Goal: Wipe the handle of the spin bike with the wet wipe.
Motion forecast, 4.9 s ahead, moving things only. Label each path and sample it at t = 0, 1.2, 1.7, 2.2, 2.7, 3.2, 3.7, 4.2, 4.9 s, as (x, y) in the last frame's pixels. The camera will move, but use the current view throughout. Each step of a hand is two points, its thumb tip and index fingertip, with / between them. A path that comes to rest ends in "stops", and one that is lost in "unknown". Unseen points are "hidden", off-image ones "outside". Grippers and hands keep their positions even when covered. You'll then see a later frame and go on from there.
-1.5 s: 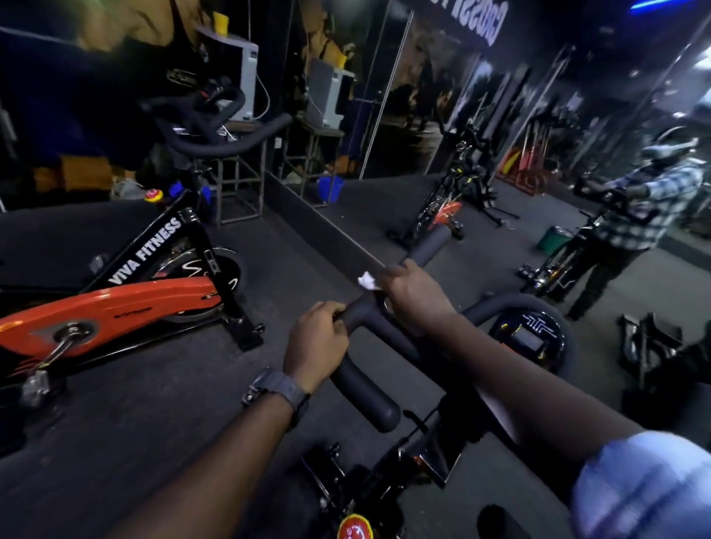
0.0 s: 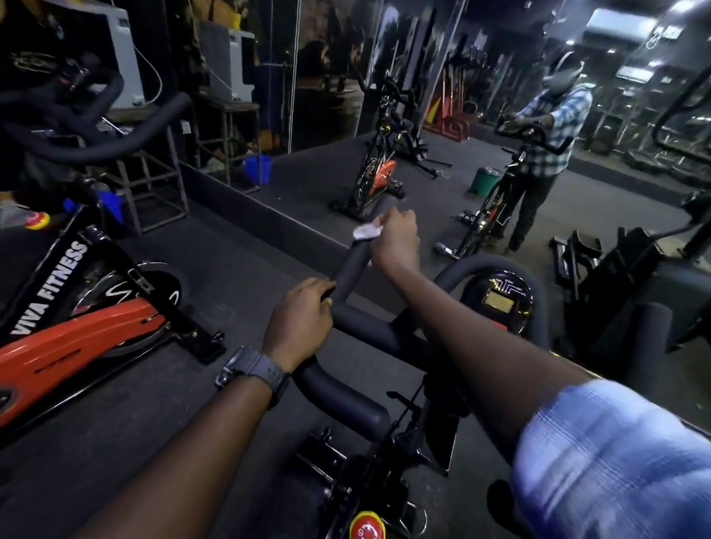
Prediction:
white wet wipe: (367, 231) (424, 280) (387, 322) (425, 423) (454, 434) (545, 515) (464, 485) (406, 464) (410, 462)
left hand: (324, 298)/(333, 280) (393, 325)/(389, 331) (367, 333)/(374, 308) (399, 376)/(383, 321) (446, 464)/(432, 447) (437, 529)/(466, 462) (410, 507)/(443, 453) (387, 501)/(416, 430) (382, 509)/(401, 451)
right hand: (383, 236)/(381, 226) (435, 278)/(433, 266) (397, 354)/(382, 345) (436, 440)/(422, 433) (461, 447)/(450, 438) outside (457, 537)/(452, 506) (418, 512)/(397, 470) (410, 482)/(409, 471)

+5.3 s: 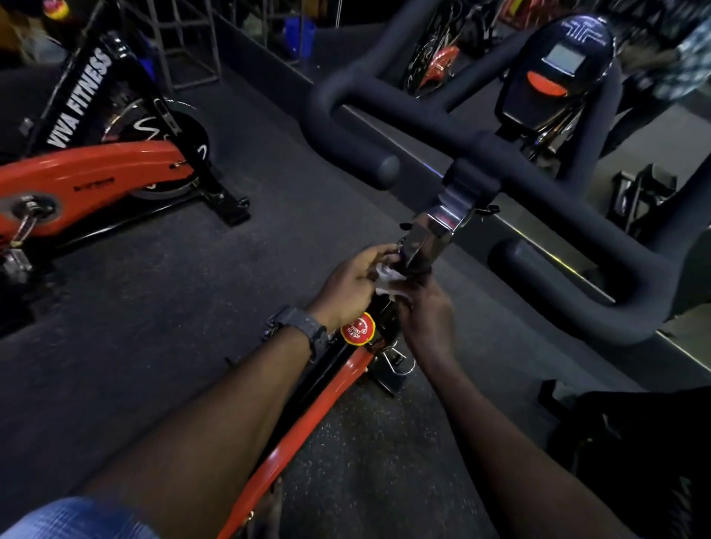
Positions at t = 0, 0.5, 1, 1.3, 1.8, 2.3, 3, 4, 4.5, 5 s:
white wet wipe: (388, 278) (357, 303) (367, 294) (346, 304) (340, 306) (356, 313) (379, 324) outside outside outside
left hand: (377, 282)/(395, 252) (345, 320)/(356, 310) (340, 324)/(353, 313) (340, 308)/(356, 317) (331, 329)/(343, 320) (332, 327)/(341, 313) (381, 341)/(386, 318) unknown
right hand: (397, 297)/(391, 283) (373, 321)/(369, 317) (376, 308)/(370, 299) (364, 321)/(354, 312) (339, 340)/(332, 313) (346, 354)/(340, 320) (385, 332)/(376, 307) outside outside outside

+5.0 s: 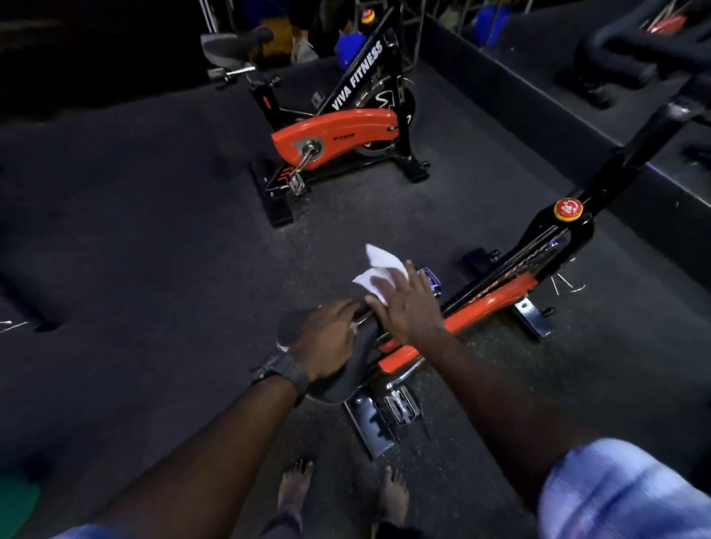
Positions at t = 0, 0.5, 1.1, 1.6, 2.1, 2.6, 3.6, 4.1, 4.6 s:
white wet wipe: (380, 272) (386, 275) (353, 301) (343, 335) (325, 335) (405, 292) (339, 326) (325, 333) (329, 327)
left hand: (355, 327)/(356, 308) (325, 323)/(335, 303) (324, 308)/(335, 296) (330, 325)/(341, 316) (312, 318)/(325, 322) (352, 293)/(379, 287) (354, 304)/(384, 319) (345, 314)/(360, 340) (347, 305)/(357, 332)
right hand: (372, 297)/(378, 286) (368, 302)/(385, 284) (307, 339)/(338, 311) (283, 380)/(318, 345) (255, 354)/(307, 337) (384, 284)/(419, 291) (290, 281)/(337, 325) (280, 283)/(327, 324) (297, 279)/(322, 312)

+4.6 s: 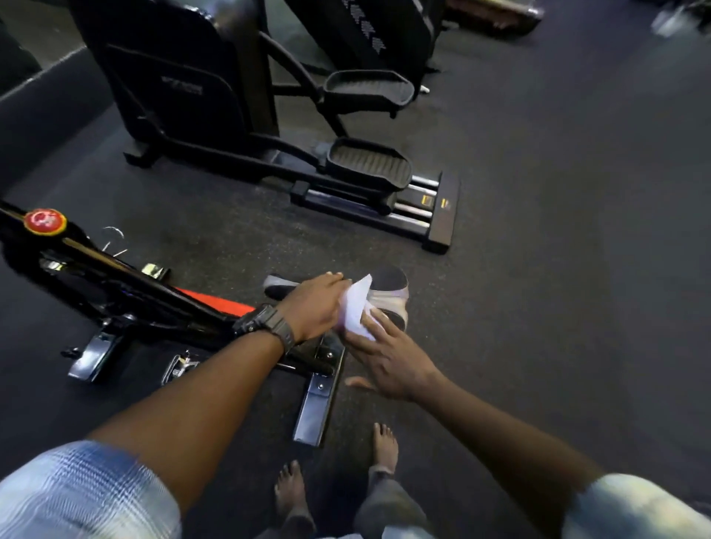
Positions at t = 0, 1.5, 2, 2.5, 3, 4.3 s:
white wet wipe: (358, 308) (387, 267) (339, 279) (307, 270) outside hidden
left hand: (334, 303)/(344, 283) (351, 307)/(355, 282) (304, 304)/(307, 275) (285, 274)/(286, 249) (2, 37)/outside unknown
right hand: (344, 379)/(346, 337) (358, 290)/(369, 273) (307, 317)/(317, 281) (297, 289)/(298, 281) outside unknown

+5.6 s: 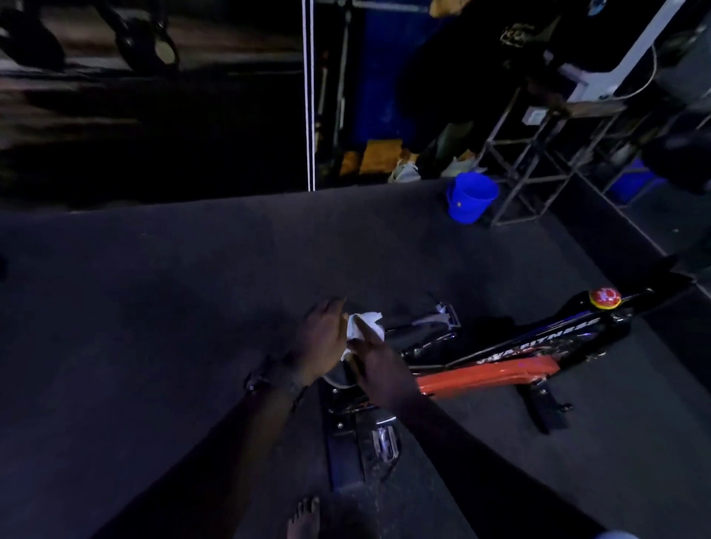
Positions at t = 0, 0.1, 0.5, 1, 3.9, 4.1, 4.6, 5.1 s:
white wet wipe: (364, 330) (357, 321) (352, 333) (376, 312) hidden hidden hidden (333, 361)
left hand: (343, 311)/(342, 296) (334, 326)/(338, 310) (329, 315)/(323, 304) (332, 311)/(327, 311) (390, 313)/(387, 329) (398, 316)/(393, 314) (393, 313)/(385, 318) (384, 315)/(381, 320)
right hand: (348, 357)/(342, 341) (333, 361)/(336, 330) (336, 377)/(341, 335) (357, 345)/(363, 313) unknown

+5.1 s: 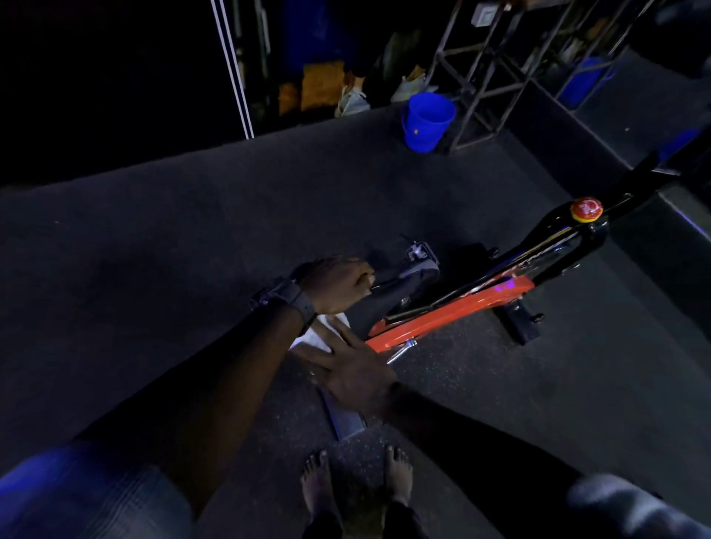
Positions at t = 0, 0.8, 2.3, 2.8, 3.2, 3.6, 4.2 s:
white wet wipe: (319, 335) (380, 285) (697, 200) (574, 190) (578, 193) (583, 196) (589, 202)
left hand: (368, 273)/(365, 278) (358, 269)/(350, 279) (612, 220)/(599, 211) (584, 193)/(576, 190) (592, 203)/(594, 189) (595, 199)/(577, 189) (586, 210)/(579, 193)
right hand: (313, 368)/(307, 354) (369, 310)/(378, 279) outside/(682, 222) (580, 230)/(566, 210) (585, 218)/(587, 202) (571, 219)/(567, 207) (587, 196)/(577, 195)

